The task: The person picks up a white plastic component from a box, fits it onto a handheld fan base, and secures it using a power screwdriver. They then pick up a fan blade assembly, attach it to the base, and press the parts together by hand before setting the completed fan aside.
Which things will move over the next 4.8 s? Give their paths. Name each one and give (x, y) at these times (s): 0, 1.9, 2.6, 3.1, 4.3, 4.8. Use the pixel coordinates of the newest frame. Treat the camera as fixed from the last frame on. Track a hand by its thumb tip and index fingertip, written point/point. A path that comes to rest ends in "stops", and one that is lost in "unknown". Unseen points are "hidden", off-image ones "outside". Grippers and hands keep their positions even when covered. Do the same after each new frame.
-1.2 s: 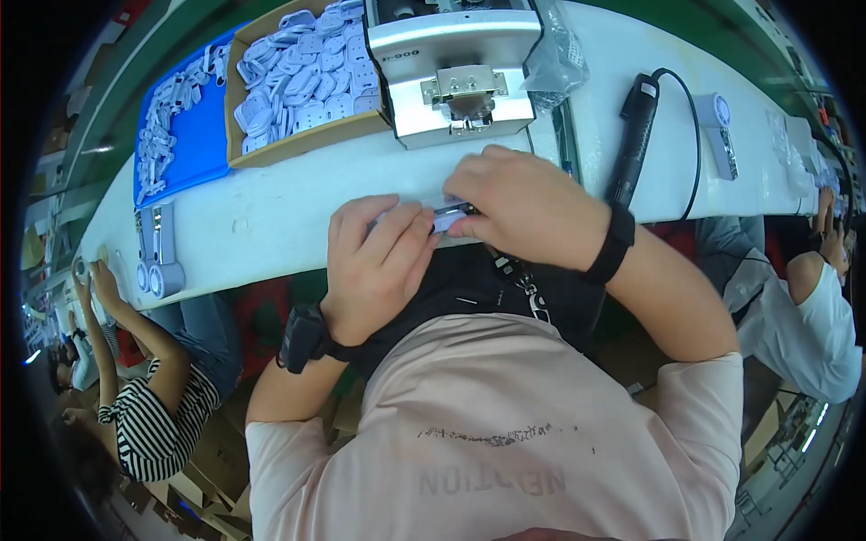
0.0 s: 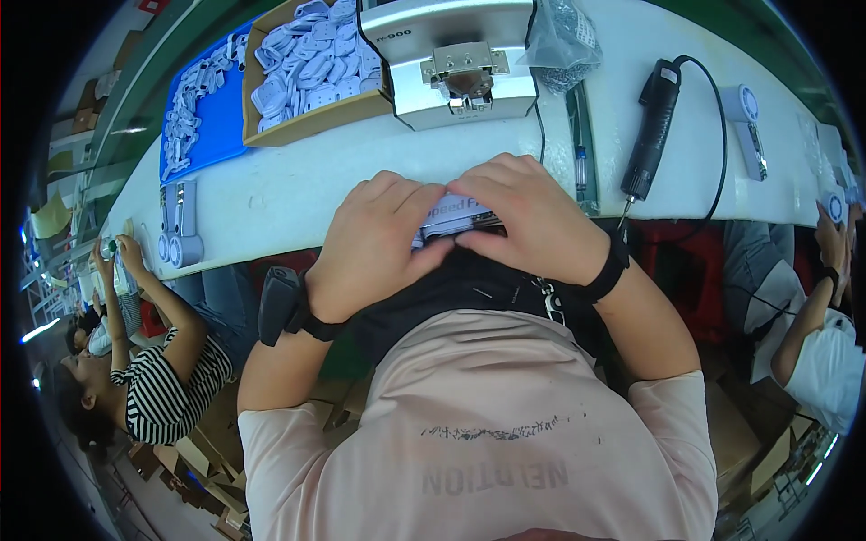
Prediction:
lavender handheld fan with fitted cover: (448, 216) (153, 232) (144, 224) stops
lavender fan body with open handle: (746, 128) (746, 128) (746, 128) (664, 190) (448, 169) (439, 195)
white plastic base cap: hidden hidden hidden hidden (470, 166) (454, 196)
black power screwdriver: (651, 131) (651, 131) (651, 131) (651, 131) (651, 131) (698, 135)
left hand: (442, 238)/(442, 190) (162, 231)/(149, 218) (311, 178)/(296, 152) (321, 70)/(321, 61) (471, 204)/(500, 188) (451, 222)/(467, 204)
right hand: (474, 233)/(457, 190) (673, 166)/(683, 140) (771, 184)/(780, 181) (711, 228)/(743, 187) (614, 150)/(617, 111) (675, 125)/(677, 74)

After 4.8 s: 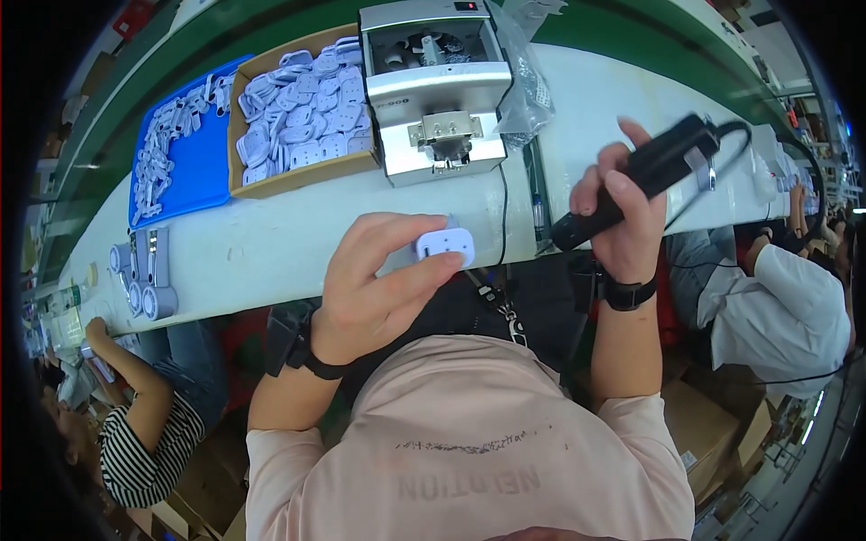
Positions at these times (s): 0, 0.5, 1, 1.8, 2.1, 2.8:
lavender fan body with open handle: (430, 248) (399, 253) (396, 253) (401, 255) (405, 259) (403, 263)
white plastic base cap: (445, 248) (460, 250) (465, 243) (463, 240) (467, 246) (464, 252)
black power screwdriver: (636, 180) (502, 50) (596, 175) (393, 234) (371, 243) (421, 64)
left hand: (440, 270)/(461, 254) (454, 276)/(474, 259) (465, 272)/(470, 246) (468, 263)/(450, 219) (473, 266)/(460, 227) (474, 277)/(451, 233)
right hand: (617, 172)/(618, 129) (440, 99)/(467, 40) unknown

